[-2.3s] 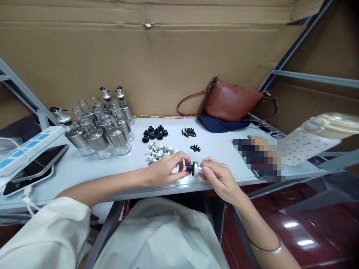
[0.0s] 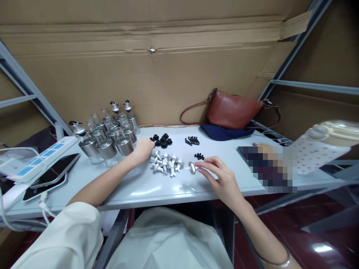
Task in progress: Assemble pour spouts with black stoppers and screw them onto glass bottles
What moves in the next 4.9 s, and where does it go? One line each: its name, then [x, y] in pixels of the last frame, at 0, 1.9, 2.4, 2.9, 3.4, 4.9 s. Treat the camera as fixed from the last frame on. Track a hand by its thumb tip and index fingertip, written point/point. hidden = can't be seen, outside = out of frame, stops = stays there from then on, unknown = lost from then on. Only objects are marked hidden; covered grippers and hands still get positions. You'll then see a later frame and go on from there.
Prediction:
silver pour spout: [193, 168] [178, 175] [175, 172] hidden hidden hidden
black ribbed stopper: [153, 142] [149, 148] stops
glass bottle with steel sleeve: [90, 149] [91, 148] [101, 174] [175, 179] [181, 175] [184, 183]
silver pour spout: [79, 130] [80, 130] [84, 154] [174, 157] [182, 153] [189, 158]
black spout lever cap: [73, 123] [74, 124] [76, 146] [173, 150] [183, 145] [194, 150]
left hand: [149, 146]/[150, 150] [87, 131]/[79, 128] [93, 159]/[84, 153] [177, 165]/[176, 155] [189, 161]/[186, 148] [191, 166]/[195, 160]
right hand: [200, 168]/[194, 166] [184, 180]/[180, 175] [185, 180]/[178, 174] [190, 182]/[179, 178] [194, 174]/[188, 169] [196, 167]/[185, 154]

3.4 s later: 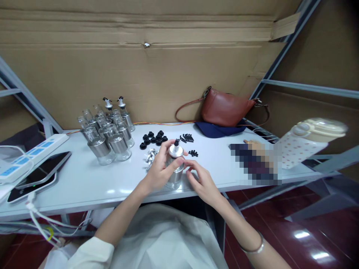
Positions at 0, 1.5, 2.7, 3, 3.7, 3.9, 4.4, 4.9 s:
glass bottle with steel sleeve: [175, 172] [177, 179] [73, 166] [74, 153] [81, 147] stops
silver pour spout: [176, 150] [181, 155] [217, 158] [208, 164] [192, 167] [189, 165] [189, 167] [183, 167]
black ribbed stopper: hidden hidden [219, 167] [211, 172] [194, 174] hidden hidden hidden
black spout lever cap: [177, 142] [188, 146] [217, 144] [206, 151] [190, 154] [188, 155] [186, 159] [182, 160]
left hand: [182, 158]/[179, 145] [184, 162]/[188, 156] [35, 134]/[68, 135] [59, 128]/[65, 132] [145, 146]/[145, 140] [193, 171]/[187, 164] [194, 181]/[187, 169] [183, 162]/[184, 164]
right hand: [187, 170]/[181, 166] [188, 163]/[178, 151] [229, 152]/[214, 156] [215, 157]/[203, 161] [198, 164]/[189, 163] [187, 166]/[190, 165] [185, 166]/[189, 166] [186, 164]/[181, 165]

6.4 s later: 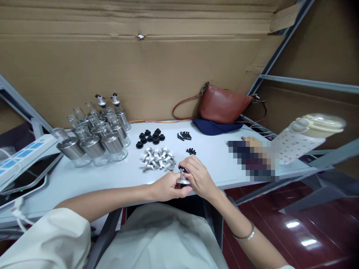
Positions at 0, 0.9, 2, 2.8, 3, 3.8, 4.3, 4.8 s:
silver pour spout: [183, 179] [184, 181] [185, 176] [181, 169] stops
black ribbed stopper: [182, 186] [183, 187] [184, 183] [181, 176] stops
black spout lever cap: [182, 169] hidden [193, 143] [187, 140] [187, 140] [181, 141] hidden hidden
left hand: [190, 191]/[188, 189] [189, 193]/[188, 194] [194, 186]/[191, 183] [191, 178]/[181, 171] [190, 177]/[181, 171] [191, 178]/[183, 172] [190, 177]/[183, 172] [186, 181]/[183, 171]
right hand: [185, 174]/[176, 169] [184, 173]/[181, 175] [196, 141]/[194, 143] [194, 142]/[187, 140] [192, 142]/[184, 140] [184, 144]/[178, 142] [183, 140]/[177, 138] [184, 152]/[179, 155]

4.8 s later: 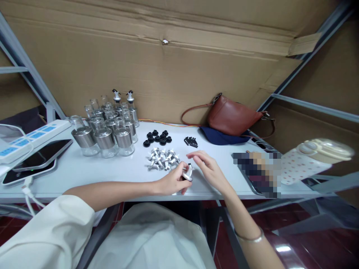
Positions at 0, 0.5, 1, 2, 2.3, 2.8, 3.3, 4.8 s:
silver pour spout: [188, 174] [196, 180] [194, 173] [190, 164] [191, 165] [192, 164] [191, 165] [191, 167]
black ribbed stopper: [186, 179] [194, 187] [191, 177] [191, 172] [191, 172] [192, 172] [192, 172] [187, 173]
small black spout tip: [190, 165] hidden hidden [206, 160] [202, 162] [200, 162] [196, 162] hidden
left hand: [191, 185]/[189, 174] [193, 186]/[194, 178] [194, 168]/[191, 178] stops
right hand: [193, 157]/[187, 159] [202, 165]/[204, 179] [200, 164]/[205, 178] [208, 159]/[204, 159] [205, 162]/[202, 162] [208, 164]/[200, 164] [202, 165]/[194, 163] [195, 167]/[187, 164]

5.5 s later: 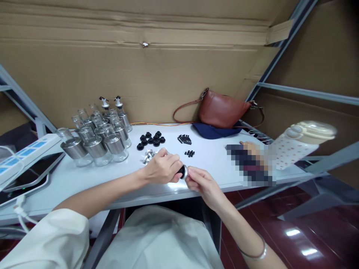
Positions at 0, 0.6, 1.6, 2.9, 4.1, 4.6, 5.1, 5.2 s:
silver pour spout: [186, 172] [201, 176] [185, 162] [181, 163] [182, 163] [181, 163] [182, 170] [179, 169]
black ribbed stopper: [181, 172] [172, 165] [152, 138] [150, 137] [151, 138] [151, 137] hidden hidden
left hand: [184, 174]/[178, 172] [169, 153]/[165, 169] [149, 137]/[150, 137] [149, 133]/[149, 134] [149, 135]/[151, 136] [149, 134]/[151, 135] [156, 176]/[172, 145] [153, 180]/[171, 146]
right hand: [188, 168]/[192, 182] [206, 176]/[198, 175] [189, 164]/[185, 162] [186, 166]/[180, 162] [185, 164]/[179, 162] [188, 164]/[180, 162] [185, 164]/[182, 160] [182, 168]/[181, 165]

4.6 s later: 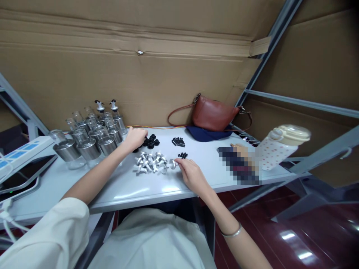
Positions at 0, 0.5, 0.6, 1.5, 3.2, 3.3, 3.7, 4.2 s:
silver pour spout: [173, 164] [174, 171] [171, 170] [164, 171] [164, 171] [164, 171] hidden hidden
steel-sleeved glass bottle with spout: [119, 123] [119, 123] [119, 123] [119, 123] [93, 66] [75, 79] [156, 191] [159, 179]
left hand: [143, 137]/[145, 137] [148, 177]/[165, 147] [146, 181]/[164, 148] [158, 172]/[163, 153] [64, 20]/outside [43, 14]/outside [163, 171]/[160, 150] [163, 164]/[168, 159]
right hand: [180, 165]/[173, 163] [177, 165]/[174, 162] [175, 169]/[173, 166] [171, 178]/[166, 170] [182, 169]/[177, 167] [186, 166]/[180, 166] [190, 177]/[183, 172] [163, 169]/[162, 155]

